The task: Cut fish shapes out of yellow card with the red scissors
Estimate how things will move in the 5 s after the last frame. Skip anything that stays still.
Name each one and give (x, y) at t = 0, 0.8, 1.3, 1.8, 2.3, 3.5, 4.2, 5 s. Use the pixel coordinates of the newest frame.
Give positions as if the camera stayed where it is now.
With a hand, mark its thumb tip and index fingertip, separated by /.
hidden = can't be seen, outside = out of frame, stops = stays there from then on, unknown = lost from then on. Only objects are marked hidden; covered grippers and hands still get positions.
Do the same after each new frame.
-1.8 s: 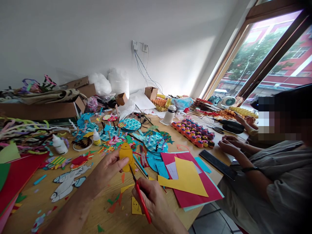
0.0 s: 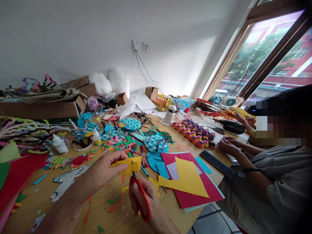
red-handled scissors: (137, 184) (137, 184) (138, 184) (138, 184) (138, 183) (136, 150) (122, 166) (125, 168)
yellow card fish cutout: (129, 164) (132, 165) (132, 166) (133, 166) (133, 169) (117, 146) (104, 145) (112, 147)
left hand: (130, 165)/(130, 167) (133, 163)/(129, 169) (134, 163)/(130, 171) (134, 162)/(130, 168) (134, 167)/(132, 173) (120, 147)/(122, 146) (111, 145)/(111, 146) (119, 148)/(119, 149)
right hand: (134, 181)/(132, 197) (134, 182)/(131, 198) (135, 182)/(133, 198) (135, 182)/(134, 197) (135, 181)/(133, 196) (122, 152)/(128, 151) (116, 164)/(119, 177) (119, 165)/(117, 179)

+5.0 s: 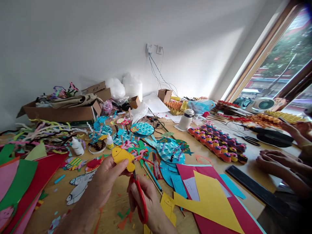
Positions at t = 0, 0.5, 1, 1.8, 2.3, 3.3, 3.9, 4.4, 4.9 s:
red-handled scissors: (136, 184) (153, 170) (148, 174) (136, 186) stops
yellow card fish cutout: (123, 158) (133, 163) (130, 172) (126, 167) (126, 168) (127, 171) (127, 171) (128, 173) (126, 174)
left hand: (131, 160)/(131, 161) (139, 166)/(138, 171) (128, 169)/(133, 170) (128, 163)/(127, 171) (128, 163)/(125, 172) (129, 164)/(125, 173) (129, 164)/(125, 173) (129, 167)/(127, 175) (129, 166)/(124, 175)
right hand: (131, 181)/(128, 195) (139, 174)/(143, 171) (133, 178)/(140, 176) (131, 184)/(136, 194) (129, 184)/(135, 196) (131, 186)/(129, 198) (130, 185)/(130, 198) stops

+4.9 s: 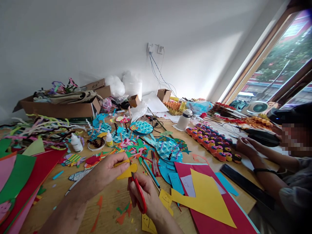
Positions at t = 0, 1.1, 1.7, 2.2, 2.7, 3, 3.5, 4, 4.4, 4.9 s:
red-handled scissors: (136, 183) (149, 167) (152, 167) (151, 168) (134, 181) stops
yellow card fish cutout: (127, 170) (131, 168) (126, 162) (129, 163) (120, 156) (121, 155) (121, 156) (122, 156) (121, 156) (119, 158)
left hand: (130, 162)/(125, 170) (132, 163)/(133, 156) (130, 163)/(129, 166) unknown
right hand: (129, 180)/(130, 193) (136, 174)/(141, 170) (138, 171)/(140, 169) (138, 169)/(140, 172) (128, 179)/(130, 192) (129, 179)/(131, 191) (129, 179)/(131, 192) (130, 179)/(131, 192) (129, 178)/(130, 192) (125, 181)/(131, 194)

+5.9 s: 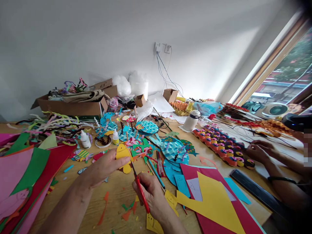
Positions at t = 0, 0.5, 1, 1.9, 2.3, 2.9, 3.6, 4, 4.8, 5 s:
red-handled scissors: (138, 182) (139, 181) (144, 180) (146, 178) (146, 178) (149, 178) (153, 169) (156, 168) (142, 181) (141, 181)
yellow card fish cutout: (123, 157) (126, 155) (132, 157) (140, 159) (140, 159) (141, 160) (135, 169) (135, 162) (128, 155) (127, 156)
left hand: (131, 158)/(131, 160) (135, 156)/(132, 157) (140, 157)/(138, 158) (144, 156)/(142, 157) (145, 156)/(143, 157) (144, 157)/(143, 157) (137, 170)/(138, 174) (139, 164)/(138, 164) (135, 157)/(135, 160) (134, 158)/(134, 160)
right hand: (131, 181)/(141, 193) (131, 179)/(138, 192) (137, 174)/(137, 187) (143, 171)/(140, 186) (143, 172)/(140, 186) (145, 170)/(142, 186) (138, 174)/(145, 171) (143, 170)/(147, 170) (135, 175)/(138, 190) (134, 177)/(138, 191)

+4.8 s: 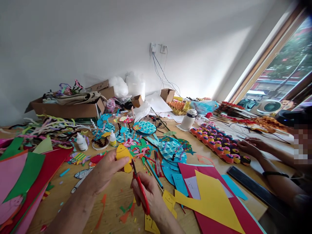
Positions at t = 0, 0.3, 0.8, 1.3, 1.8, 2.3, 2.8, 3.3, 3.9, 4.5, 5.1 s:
red-handled scissors: (138, 182) (137, 182) (136, 182) (135, 183) (135, 182) (135, 183) (139, 183) (140, 183) (141, 182) (145, 174) (150, 172)
yellow card fish cutout: (124, 157) (123, 157) (121, 157) (121, 157) (122, 157) (120, 158) (125, 162) (129, 163) (130, 163) (126, 167) (136, 162)
left hand: (131, 158)/(131, 161) (130, 159)/(131, 161) (129, 159)/(129, 160) (129, 159)/(129, 163) (129, 160)/(129, 163) (129, 158)/(125, 160) (132, 159)/(129, 161) (136, 159)/(133, 162) (136, 159)/(134, 163) (133, 166)/(130, 169) (142, 166)/(141, 168)
right hand: (131, 176)/(135, 191) (130, 178)/(135, 192) (129, 182)/(136, 193) (130, 183)/(136, 193) (130, 183)/(137, 193) (130, 183)/(136, 194) (130, 177)/(134, 191) (132, 176)/(134, 191) (133, 175)/(136, 189) (136, 177)/(137, 181) (138, 173)/(143, 174)

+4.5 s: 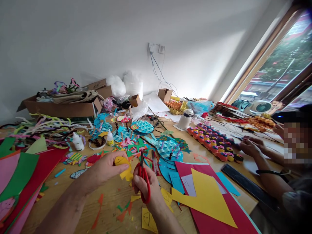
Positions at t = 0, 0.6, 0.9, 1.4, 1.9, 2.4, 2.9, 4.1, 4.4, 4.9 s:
red-handled scissors: (142, 173) (148, 170) (151, 170) (146, 171) (138, 178) stops
yellow card fish cutout: (124, 166) (134, 161) (132, 164) (129, 163) (125, 159) stops
left hand: (130, 165)/(127, 168) (140, 165)/(138, 167) (137, 167)/(137, 167) (136, 164)/(134, 167) (132, 158)/(130, 163) (133, 157)/(131, 163) (135, 157)/(132, 163) (134, 158)/(132, 165) (133, 158)/(130, 164) (132, 158)/(129, 162)
right hand: (133, 176)/(134, 179) (136, 172)/(140, 173) (139, 169)/(141, 170) (135, 173)/(138, 174) (131, 175)/(129, 187) (133, 175)/(129, 187) (134, 175)/(129, 186) (133, 174)/(129, 186) (132, 174)/(129, 190) (130, 175)/(132, 190)

